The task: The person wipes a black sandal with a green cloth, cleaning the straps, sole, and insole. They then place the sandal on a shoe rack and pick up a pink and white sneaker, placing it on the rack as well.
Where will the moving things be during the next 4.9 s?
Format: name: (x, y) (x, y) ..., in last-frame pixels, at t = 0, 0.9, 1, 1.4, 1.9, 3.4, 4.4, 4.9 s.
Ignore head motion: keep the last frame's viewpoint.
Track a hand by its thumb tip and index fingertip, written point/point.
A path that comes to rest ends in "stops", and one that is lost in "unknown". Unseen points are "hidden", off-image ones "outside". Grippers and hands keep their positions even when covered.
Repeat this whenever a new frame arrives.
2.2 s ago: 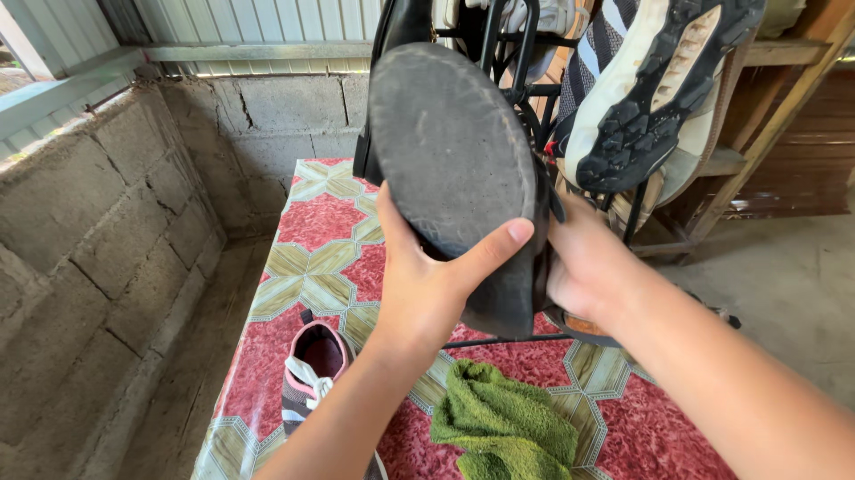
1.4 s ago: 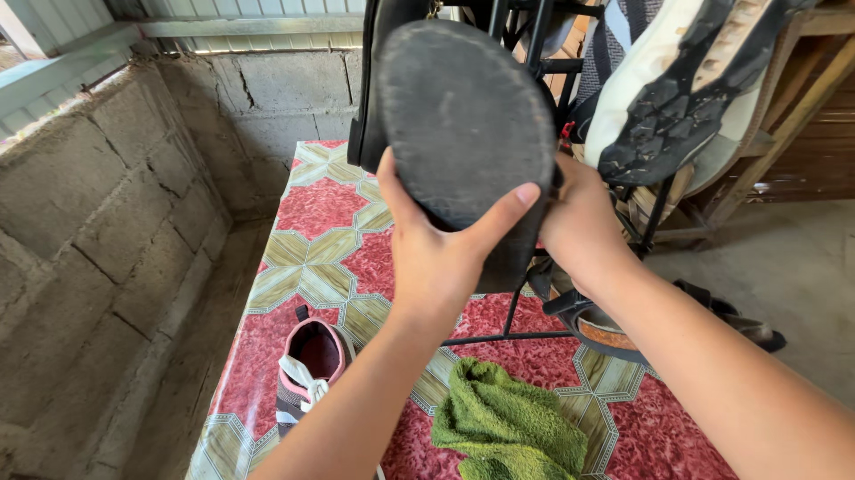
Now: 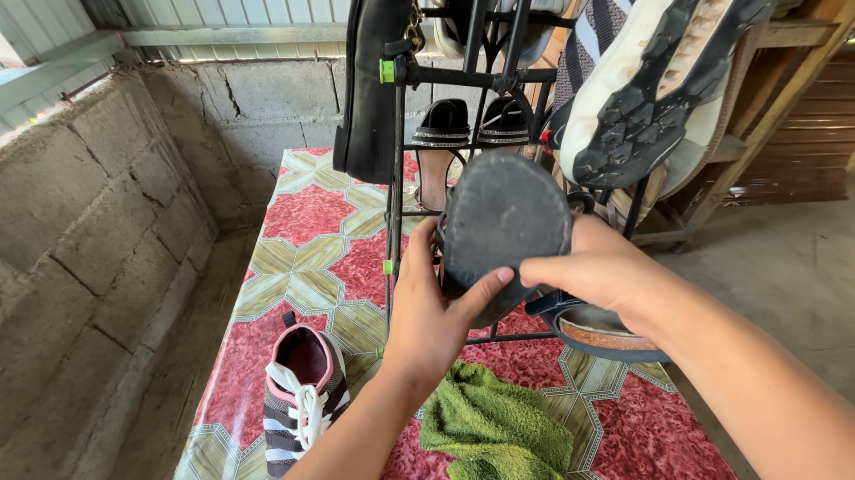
black sandal: (505, 240) (512, 268) (511, 269) (516, 292) stops
pink and white striped sneaker: (305, 404) (305, 404) (305, 404) (305, 404) outside (325, 418) outside outside
left hand: (505, 277)/(439, 220) (503, 315)/(457, 230) (501, 315)/(455, 228) (452, 327)/(424, 265) (373, 401)/(369, 367) (333, 315)/(348, 323) (350, 92)/(404, 110) (435, 33)/(473, 70)
right hand: (525, 273)/(520, 260) (511, 309)/(504, 227) (518, 315)/(507, 225) (488, 268)/(495, 214) (359, 417)/(358, 398) (350, 402)/(351, 354) (344, 214)/(414, 1) (445, 6)/outside

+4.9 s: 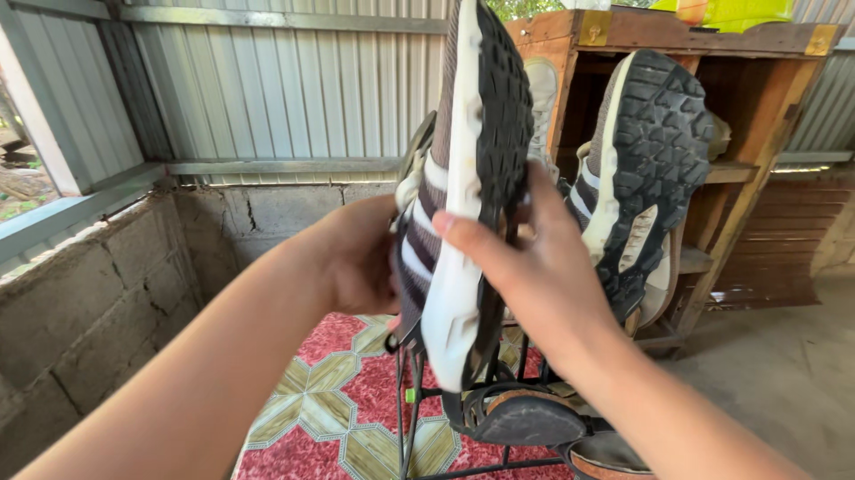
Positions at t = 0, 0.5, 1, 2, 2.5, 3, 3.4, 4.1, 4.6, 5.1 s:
pink and white striped sneaker: (465, 193) (493, 186) (525, 145) (519, 125) (508, 121) (490, 113) (500, 126) (486, 173) stops
left hand: (430, 201)/(461, 227) (484, 204)/(518, 219) (469, 164)/(503, 195) (453, 136)/(467, 194) (468, 118)/(480, 155) (462, 140)/(480, 146) (461, 161)/(496, 166) (443, 166)/(458, 188) (493, 213)/(459, 181) (490, 225)/(436, 177)
right hand: (442, 222)/(475, 169) (450, 234)/(533, 138) (489, 202)/(590, 116) (478, 155)/(589, 66) (467, 149)/(572, 56) (463, 149)/(552, 49) (463, 151)/(535, 100) (453, 229)/(544, 144) (469, 264)/(532, 142) (475, 265)/(529, 149)

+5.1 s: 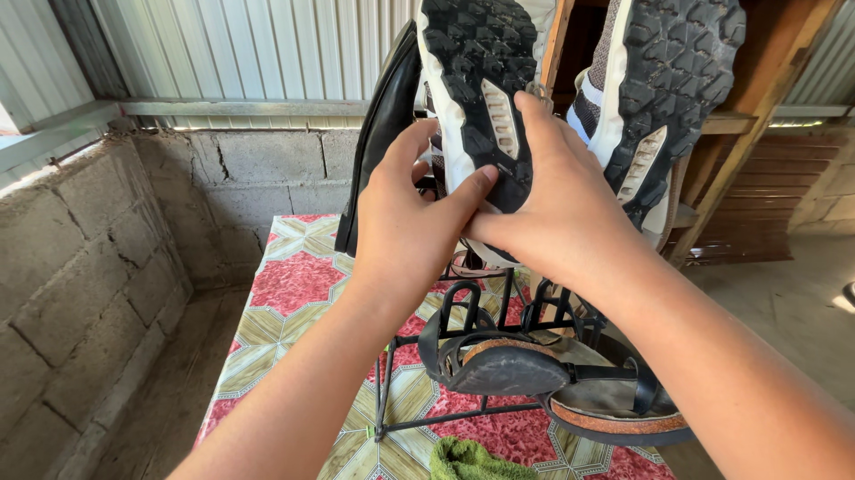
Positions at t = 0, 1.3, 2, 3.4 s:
pink and white striped sneaker: (484, 117) (516, 164) (516, 164) hidden
green cloth: (478, 463) (478, 463) (478, 463) outside
left hand: (488, 176)/(430, 122) (533, 315)/(535, 297) outside/(550, 474) outside
right hand: (469, 221)/(534, 93) (556, 321)/(561, 290) outside outside/(518, 466)

